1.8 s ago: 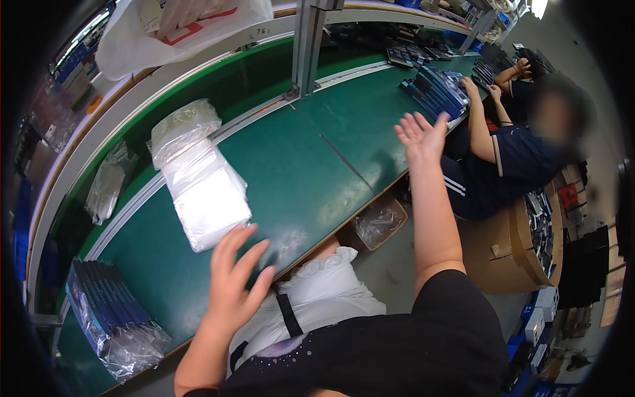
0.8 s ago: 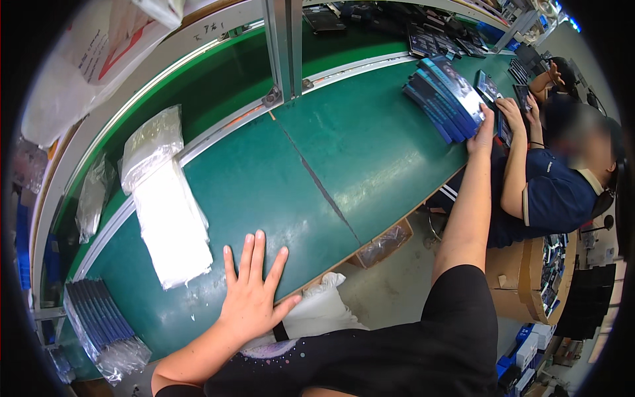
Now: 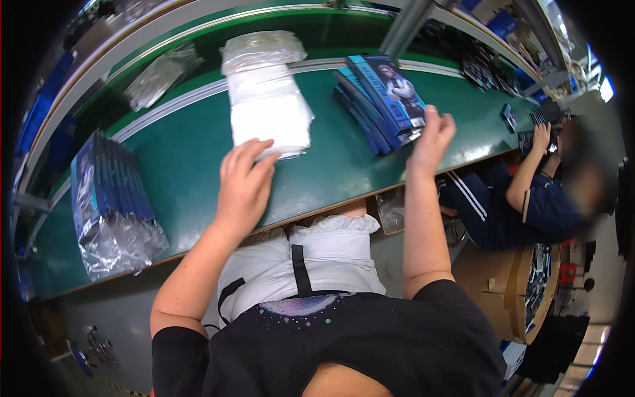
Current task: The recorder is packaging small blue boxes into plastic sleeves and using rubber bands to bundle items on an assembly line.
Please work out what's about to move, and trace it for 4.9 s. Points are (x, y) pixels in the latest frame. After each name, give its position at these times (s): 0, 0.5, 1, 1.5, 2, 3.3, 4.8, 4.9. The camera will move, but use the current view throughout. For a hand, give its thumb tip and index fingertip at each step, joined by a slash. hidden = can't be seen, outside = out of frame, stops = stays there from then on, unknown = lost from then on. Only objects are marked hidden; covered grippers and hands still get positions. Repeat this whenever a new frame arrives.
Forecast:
blue battery box: (392, 93) (378, 75) (365, 149) (302, 191) (292, 190) (311, 202) (78, 187) (78, 187)
blue battery box: hidden hidden (386, 99) (386, 99) (386, 99) (386, 99) (387, 125) (362, 148)
clear plastic sleeve: hidden hidden hidden (266, 120) (269, 130) (305, 220) (84, 209) (84, 209)
left hand: (268, 172)/(277, 154) (249, 157)/(261, 146) (250, 150)/(259, 134) (247, 148)/(249, 139) (239, 152)/(246, 139) (263, 193)/(298, 190) (251, 154)/(261, 138) (257, 151)/(263, 135)
right hand: (431, 106)/(443, 111) (369, 98)/(403, 65) (374, 132)/(333, 138) (310, 166)/(289, 143) (299, 170)/(301, 138) (308, 196)/(307, 167) (392, 129)/(383, 94) (380, 132)/(340, 135)

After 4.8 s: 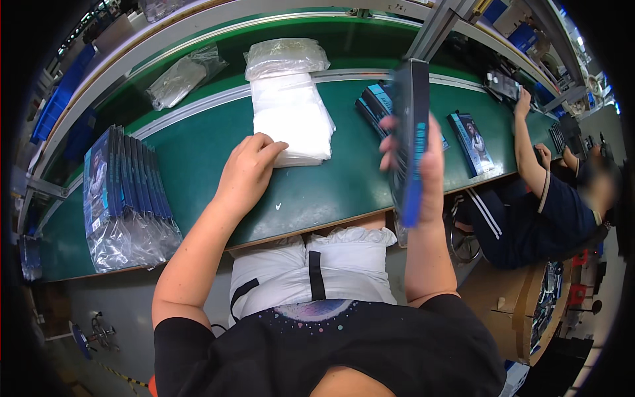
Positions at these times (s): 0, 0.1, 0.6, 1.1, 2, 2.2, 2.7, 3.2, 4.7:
blue battery box: (410, 142) (384, 163) (313, 220) (323, 211) (308, 215) (293, 214) (376, 184) (289, 196) (96, 177)
clear plastic sleeve: hidden hidden (295, 132) (292, 133) (288, 179) (276, 192) (371, 198) (279, 205) (98, 195)
left hand: (274, 160)/(285, 145) (280, 158)/(287, 143) (279, 168)/(282, 160) (268, 168)/(273, 163) (272, 178)/(276, 171) (262, 170)/(274, 163) (304, 215)/(333, 213) (250, 234)/(266, 197) (106, 171)/(98, 147)
right hand: (414, 147)/(407, 111) (403, 148)/(363, 149) (325, 197)/(306, 168) (329, 193)/(329, 160) (320, 205)/(329, 207) (310, 226)/(319, 210) (394, 192)/(389, 181) (343, 178)/(342, 154) (398, 132)/(401, 122)

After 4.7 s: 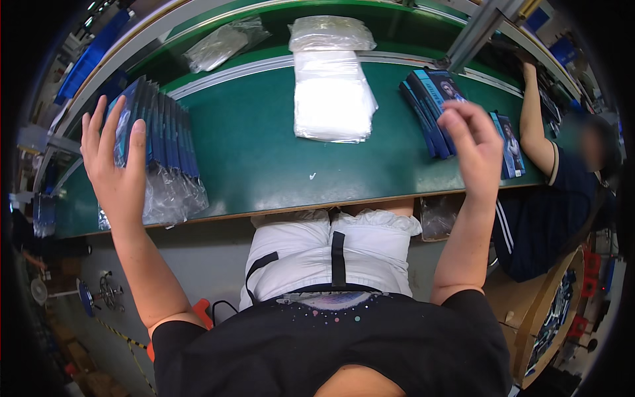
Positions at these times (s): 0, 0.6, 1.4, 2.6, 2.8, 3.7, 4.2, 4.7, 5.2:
blue battery box: (444, 99) (460, 116) (348, 178) (352, 168) (342, 168) (378, 186) (307, 184) (82, 118) (119, 120)
clear plastic sleeve: hidden hidden (335, 97) (340, 136) (335, 148) (362, 193) (291, 191) (83, 126) (118, 138)
left hand: (132, 125)/(126, 101) (311, 131)/(325, 119) (308, 123)/(310, 116) (309, 138)/(313, 128) (303, 119)/(309, 116) (328, 173)/(366, 174) (247, 215)/(280, 161) (100, 156)/(81, 122) (108, 128)/(84, 122)
right hand: (441, 117)/(444, 108) (456, 120)/(470, 94) (362, 154)/(340, 129) (363, 150)/(368, 141) (357, 154)/(363, 159) (337, 223)/(318, 202) (378, 159)/(372, 150) (384, 153)/(387, 142) (442, 135)/(438, 129)

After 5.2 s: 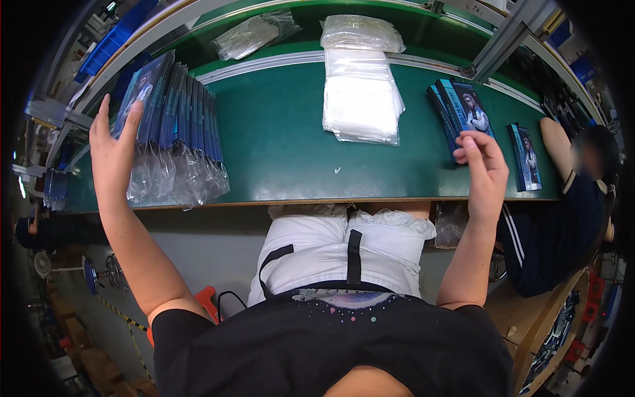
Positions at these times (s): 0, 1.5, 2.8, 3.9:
blue battery box: (469, 113) (446, 178) (363, 189) (453, 257)
clear plastic sleeve: hidden (348, 100) (348, 114) (366, 140)
left hand: (132, 105)/(106, 99) (343, 139)/(345, 132) (319, 148)/(328, 140) (356, 171)/(349, 163)
right hand: (464, 139)/(461, 133) (457, 163)/(428, 155) (369, 173)/(381, 142) (460, 255)/(457, 245)

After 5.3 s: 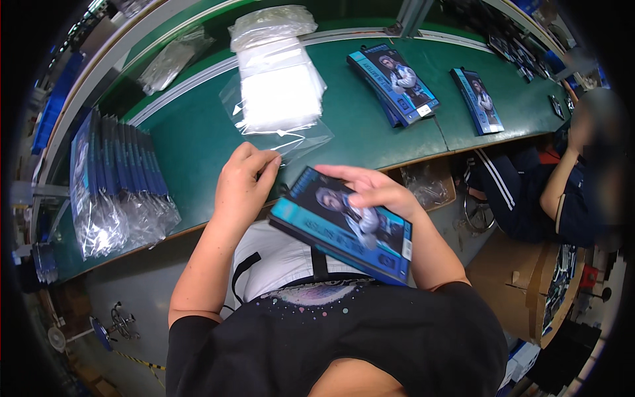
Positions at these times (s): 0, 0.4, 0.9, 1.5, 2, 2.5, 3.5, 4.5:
blue battery box: (344, 224) (326, 210) (309, 205) (307, 200) (264, 173) (371, 190) (64, 195) (73, 161)
clear plastic sleeve: (290, 137) (280, 146) (291, 142) (286, 138) (250, 155) (351, 189) (70, 205) (77, 181)
left hand: (276, 162)/(275, 158) (257, 165)/(262, 157) (253, 169)/(266, 147) (261, 165)/(263, 154) (240, 155)/(256, 142) (267, 180)/(322, 191) (80, 252)/(61, 233) (243, 137)/(244, 122)
right hand: (355, 199)/(321, 172) (328, 188)/(313, 165) (318, 186)/(320, 146) (319, 193)/(323, 159) (306, 233)/(307, 148) (313, 226)/(296, 222) (337, 154)/(332, 154) (372, 93)/(410, 59)

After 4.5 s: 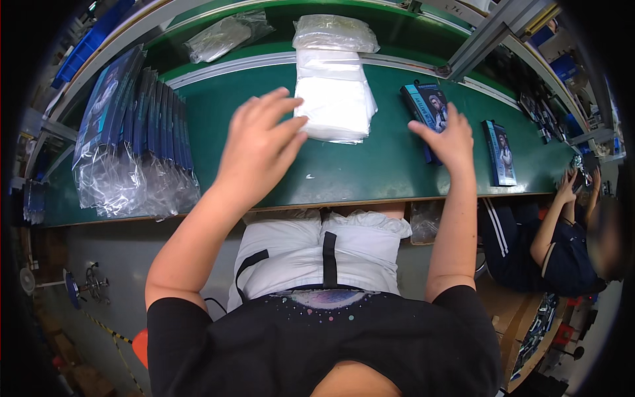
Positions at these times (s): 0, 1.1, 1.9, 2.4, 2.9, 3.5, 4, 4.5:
blue battery box: (433, 114) (347, 179) (353, 174) (311, 159) (409, 189) (316, 183) (78, 76) (109, 88)
clear plastic sleeve: hidden (332, 100) (343, 131) (287, 116) (383, 209) (304, 187) (77, 84) (104, 108)
left hand: (298, 135)/(303, 120) (307, 130)/(312, 122) (315, 147)/(318, 123) (293, 117)/(309, 116) (340, 165)/(375, 192) (269, 207)/(286, 172) (85, 119)/(67, 87) (44, 116)/(47, 101)
right hand: (414, 126)/(453, 104) (362, 160)/(340, 133) (369, 161)/(374, 149) (346, 216)/(356, 151) (381, 205)/(372, 192) (388, 159)/(384, 159) (404, 150)/(395, 152) (321, 93)/(305, 79)

